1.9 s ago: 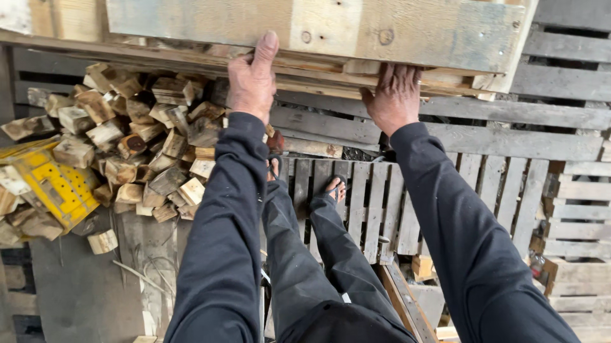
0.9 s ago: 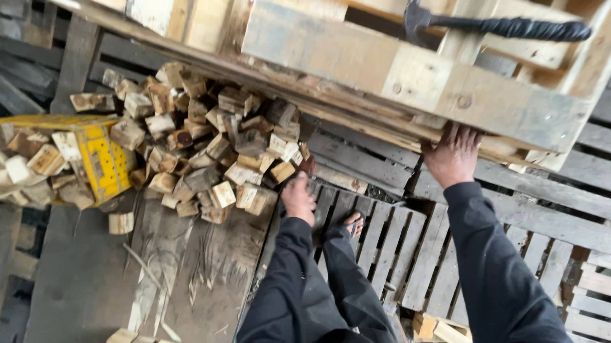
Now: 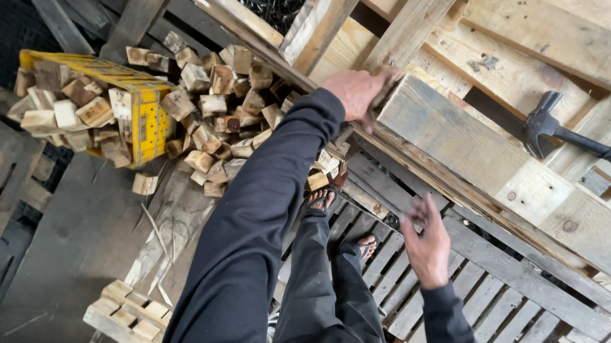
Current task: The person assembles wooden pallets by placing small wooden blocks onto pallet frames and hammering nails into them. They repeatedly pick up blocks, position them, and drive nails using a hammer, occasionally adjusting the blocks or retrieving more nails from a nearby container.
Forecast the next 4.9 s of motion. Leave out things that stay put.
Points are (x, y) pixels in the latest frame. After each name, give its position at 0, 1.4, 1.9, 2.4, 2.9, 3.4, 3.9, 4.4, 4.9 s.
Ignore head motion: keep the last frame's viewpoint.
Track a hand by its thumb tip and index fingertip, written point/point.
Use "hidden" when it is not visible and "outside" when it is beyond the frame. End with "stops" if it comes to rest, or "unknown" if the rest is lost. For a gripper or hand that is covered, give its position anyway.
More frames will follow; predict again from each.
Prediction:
pale wooden plank: (544, 36) (530, 67) (526, 219) (448, 251) (446, 216) (439, 212) (438, 213) (439, 213) (433, 231)
left hand: (366, 128)/(386, 72) (438, 98)/(431, 94) (446, 82)/(435, 82) (383, 193)/(372, 205) (389, 168)/(373, 176) (406, 181)/(386, 193) (417, 169)/(398, 171) (429, 167)/(409, 165) (420, 182)/(400, 185)
right hand: (406, 221)/(433, 197) (576, 99)/(598, 96) outside (470, 309)/(497, 283) (468, 274)/(496, 242) (466, 268)/(494, 239) (466, 267)/(495, 237) (468, 265)/(496, 236) (465, 281)/(496, 253)

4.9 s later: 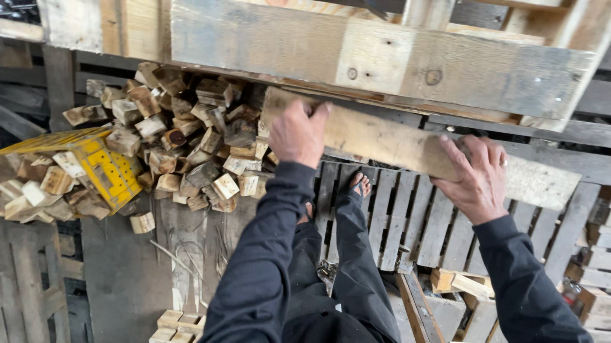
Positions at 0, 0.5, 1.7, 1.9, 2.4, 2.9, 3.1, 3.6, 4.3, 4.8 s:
pale wooden plank: (418, 150) (512, 188) (520, 161) (522, 158) (512, 174) (393, 256) (384, 286) (351, 236) stops
left hand: (328, 105)/(312, 118) (422, 136)/(397, 150) (429, 121)/(407, 136) (426, 122)/(407, 134) (409, 127)/(395, 147) (283, 239)/(282, 238) (240, 227)/(240, 237) (217, 232)/(220, 234) (204, 230)/(206, 230) (242, 232)/(243, 234)
right hand: (433, 185)/(443, 141) (521, 227)/(540, 184) (536, 198)/(550, 157) (539, 189)/(551, 149) (515, 208)/(533, 168) (389, 286)/(391, 281) (363, 301)/(366, 297) (336, 287)/(342, 280) (329, 296)/(338, 287) (344, 281)/(355, 268)

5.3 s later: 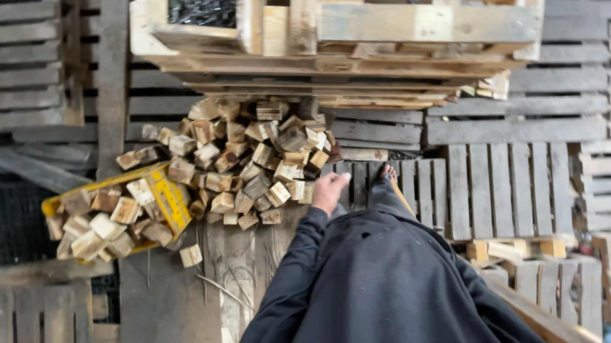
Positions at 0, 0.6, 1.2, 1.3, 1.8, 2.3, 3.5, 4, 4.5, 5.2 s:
pale wooden plank: (402, 198) (408, 148) (512, 81) (515, 80) (540, 88) (384, 136) (347, 168) (265, 115) stops
yellowish wooden block: (277, 194) (277, 194) (277, 194) (277, 194) (277, 194) (277, 194) (277, 194) (277, 194) (277, 194) (300, 181)
left hand: (349, 173)/(348, 183) (496, 262)/(459, 271) (553, 156)/(531, 183) outside/(589, 158) (355, 160)/(365, 163) (368, 170)/(377, 179) (341, 205)/(346, 199) (329, 208)/(339, 211) (316, 204)/(321, 206) (310, 186)/(297, 191)
right hand: (420, 247)/(423, 233) (440, 213)/(445, 186) (523, 132)/(530, 108) (526, 124)/(533, 101) (521, 142)/(533, 122) (455, 176)/(446, 152) (371, 181)/(360, 163) (314, 160)/(307, 149) (411, 218)/(399, 209) (376, 182)/(372, 180)

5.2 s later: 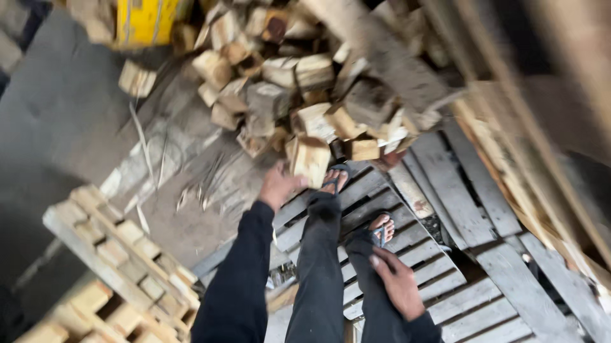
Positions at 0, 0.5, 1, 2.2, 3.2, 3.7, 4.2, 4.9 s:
yellowish wooden block: (308, 161) (589, 295) outside outside outside outside outside outside
left hand: (311, 178)/(297, 159) (530, 302)/(528, 213) outside outside/(589, 216) (548, 230)/(552, 248) (410, 319)/(424, 327) (568, 328)/(548, 288) outside/(591, 258)
right hand: (376, 259)/(377, 245) (514, 313)/(511, 259) outside outside outside/(609, 303) outside outside outside

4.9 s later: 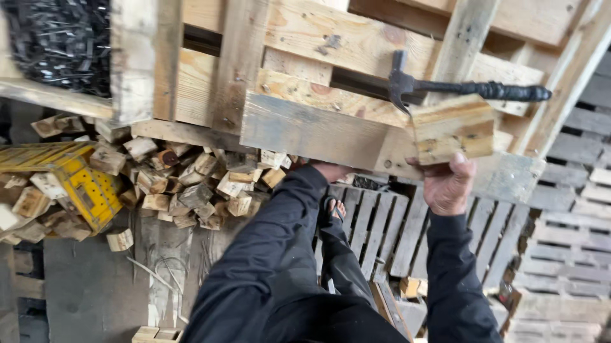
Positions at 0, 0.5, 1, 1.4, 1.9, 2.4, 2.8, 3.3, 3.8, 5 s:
black claw hammer: (460, 89) (460, 89) (460, 89) (460, 89) (460, 89) (455, 88) (469, 84) outside outside outside
grey-stained wooden plank: (390, 150) (410, 107) stops
yellowish wooden block: (453, 131) (496, 112) (463, 109) (418, 137) (331, 178) (329, 53) outside outside outside outside
whitish wooden block: hidden hidden (311, 115) outside stops
left hand: (374, 172)/(370, 157) (391, 180)/(383, 168) (282, 146)/(267, 92) (345, 176)/(315, 105) (334, 207)/(301, 168) (345, 91)/(306, 61) outside outside outside outside
right hand: (459, 161)/(448, 135) (484, 140)/(497, 101) (453, 134)/(463, 120) (419, 163)/(421, 139) (351, 196)/(348, 171) (468, 108)/(469, 85) (468, 111)/(473, 83) (468, 41)/(483, 7) (492, 8)/(478, 10) outside

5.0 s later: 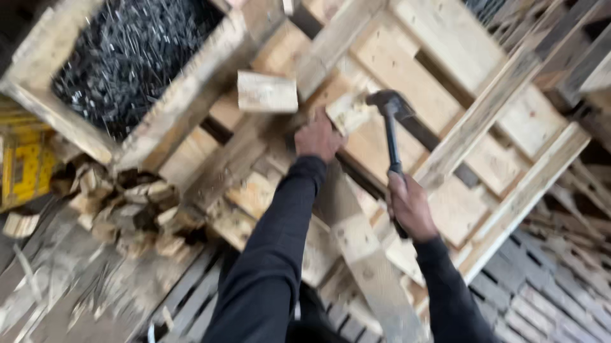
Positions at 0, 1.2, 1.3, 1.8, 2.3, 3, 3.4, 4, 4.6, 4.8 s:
black claw hammer: (394, 160) (401, 157) (452, 164) (465, 186) (483, 217) (418, 169) (410, 178) (453, 264) (454, 340) (454, 340)
yellowish wooden block: (350, 111) (355, 106) (355, 107) (353, 106) (353, 107) (346, 103) (347, 101) (287, 203) (290, 247) (294, 243)
left hand: (347, 133)/(320, 109) (350, 137)/(321, 108) (352, 135)/(322, 107) (353, 134)/(322, 107) (350, 136)/(322, 109) (344, 129)/(314, 105) (345, 127)/(313, 97) (258, 212)/(260, 222) (280, 269)/(268, 243) (275, 277)/(274, 251)
right hand: (397, 170)/(394, 179) (397, 184)/(396, 191) (416, 196)/(415, 192) (418, 210)/(411, 198) (413, 209)/(405, 194) (393, 205)/(388, 198) (405, 208)/(409, 210) (442, 276)/(451, 275) (290, 266)/(302, 251) (295, 266)/(306, 251)

